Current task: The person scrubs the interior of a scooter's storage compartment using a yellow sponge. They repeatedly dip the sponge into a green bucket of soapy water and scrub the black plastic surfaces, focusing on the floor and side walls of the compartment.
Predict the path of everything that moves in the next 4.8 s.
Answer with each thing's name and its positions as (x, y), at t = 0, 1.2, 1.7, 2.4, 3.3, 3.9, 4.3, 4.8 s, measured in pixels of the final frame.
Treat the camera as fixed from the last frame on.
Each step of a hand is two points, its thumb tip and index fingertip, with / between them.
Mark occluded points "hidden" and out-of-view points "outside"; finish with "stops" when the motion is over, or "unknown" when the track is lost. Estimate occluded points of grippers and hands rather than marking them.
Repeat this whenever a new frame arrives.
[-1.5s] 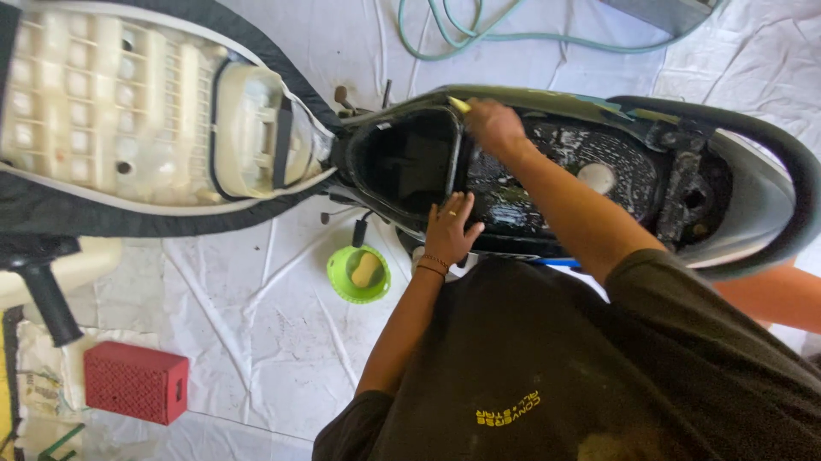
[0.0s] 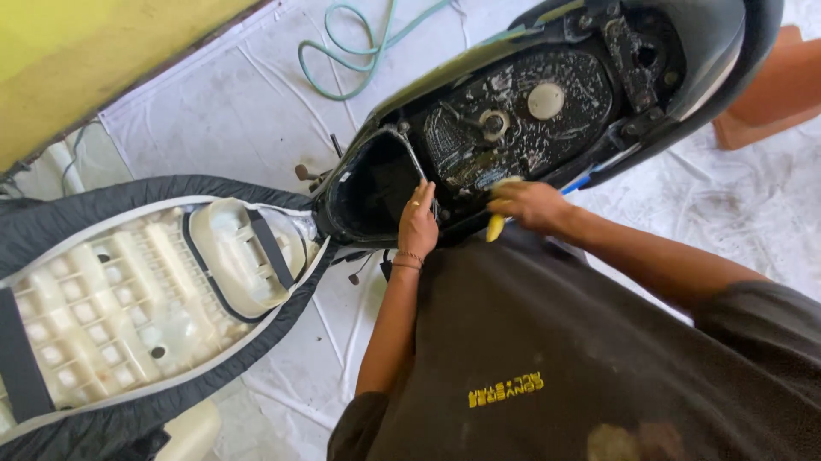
yellow-handled scrub brush: (498, 218) (463, 149) (530, 167) (489, 144) (478, 83) (546, 116) (474, 64) (477, 64)
left hand: (428, 208)/(434, 177) (454, 210)/(442, 185) (460, 212)/(446, 185) (484, 203)/(470, 171) (546, 174)/(527, 142) (550, 156)/(521, 123) (547, 155)/(516, 122) (540, 160)/(511, 132)
right hand: (502, 206)/(485, 207) (478, 153)/(471, 150) (526, 174)/(518, 158) (486, 159)/(483, 150) (491, 82)/(483, 73) (549, 111)/(546, 102) (486, 73)/(472, 64) (483, 67)/(471, 65)

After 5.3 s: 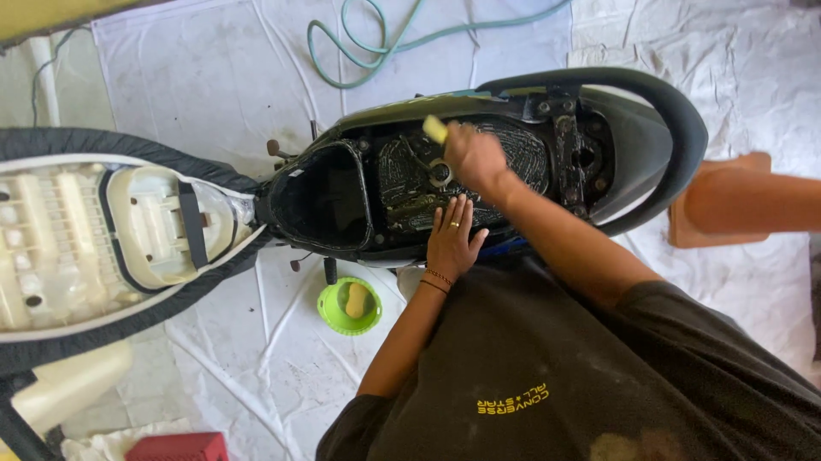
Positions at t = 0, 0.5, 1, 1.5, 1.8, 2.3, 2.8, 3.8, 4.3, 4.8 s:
yellow-handled scrub brush: (437, 131) (448, 128) (513, 160) (511, 161) (576, 139) (541, 119) (546, 126) (575, 172) (545, 143) (565, 201)
left hand: (489, 232)/(471, 203) (485, 236)/(469, 207) (507, 239)/(493, 206) (509, 241)/(495, 209) (520, 243)/(513, 209) (555, 244)/(548, 197) (561, 247)/(557, 202) (575, 256)/(555, 194) (578, 259)/(551, 189) (577, 257)/(551, 188)
right hand: (456, 149)/(456, 138) (457, 155)/(459, 147) (520, 159)/(517, 145) (517, 158)/(512, 147) (559, 157)/(557, 145) (556, 122)/(534, 111) (544, 140)/(538, 125) (579, 181)/(589, 165) (564, 135)/(564, 126) (576, 209)/(581, 201)

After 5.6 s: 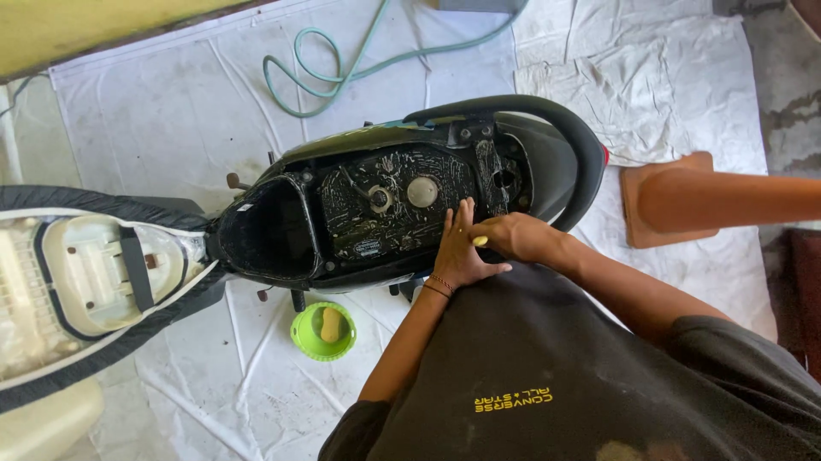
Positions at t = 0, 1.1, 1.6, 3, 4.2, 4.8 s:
yellow-handled scrub brush: (480, 241) (421, 127) (401, 150) (359, 161) (407, 147) (464, 191)
left hand: (510, 272)/(469, 200) (480, 178)/(436, 151) (451, 204)/(417, 185) (388, 223)/(356, 205) (382, 223)/(352, 206) (381, 226)/(352, 208)
right hand: (489, 245)/(478, 241) (438, 138)/(439, 137) (418, 166)/(420, 158) (365, 161)/(358, 156) (413, 165)/(398, 158) (463, 198)/(467, 197)

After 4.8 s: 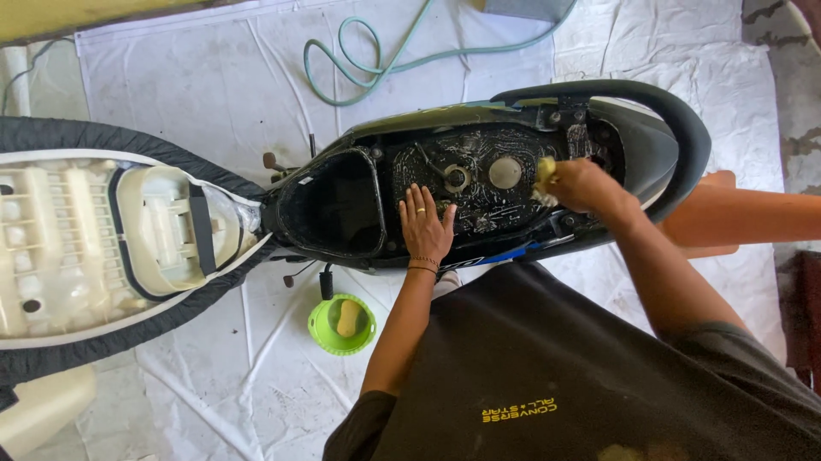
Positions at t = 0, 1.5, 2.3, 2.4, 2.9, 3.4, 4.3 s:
yellow-handled scrub brush: (545, 175) (468, 135) (487, 228) (474, 200) (423, 236) (395, 271) (390, 197)
left hand: (454, 205)/(423, 186) (444, 248)/(424, 219) (424, 245)/(400, 226) (423, 245)/(399, 226) (431, 252)/(398, 225) (386, 260)/(372, 229) (419, 263)/(412, 241)
right hand: (545, 183)/(548, 182) (471, 147)/(476, 140) (490, 218)/(487, 212) (474, 207)/(474, 203) (428, 232)/(421, 228) (402, 256)/(390, 255) (402, 208)/(392, 199)

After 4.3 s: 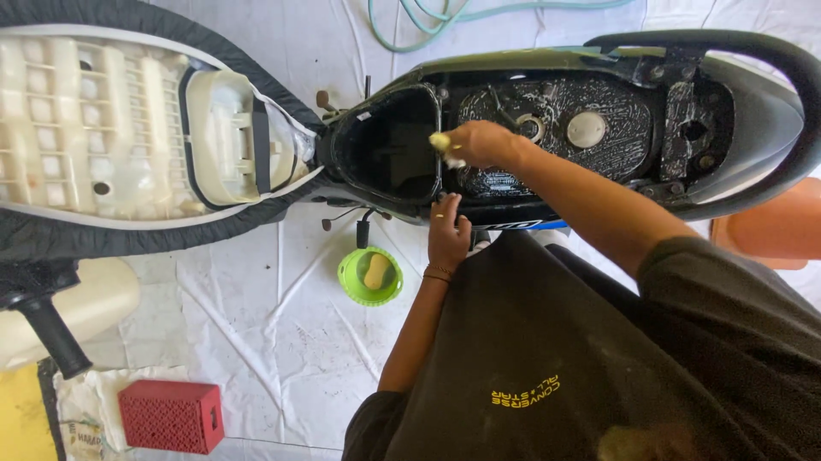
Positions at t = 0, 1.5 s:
yellow-handled scrub brush: (443, 143) (462, 107)
left hand: (462, 217)/(459, 191) (491, 196)/(461, 165)
right hand: (453, 156)/(443, 146) (462, 115)/(460, 108)

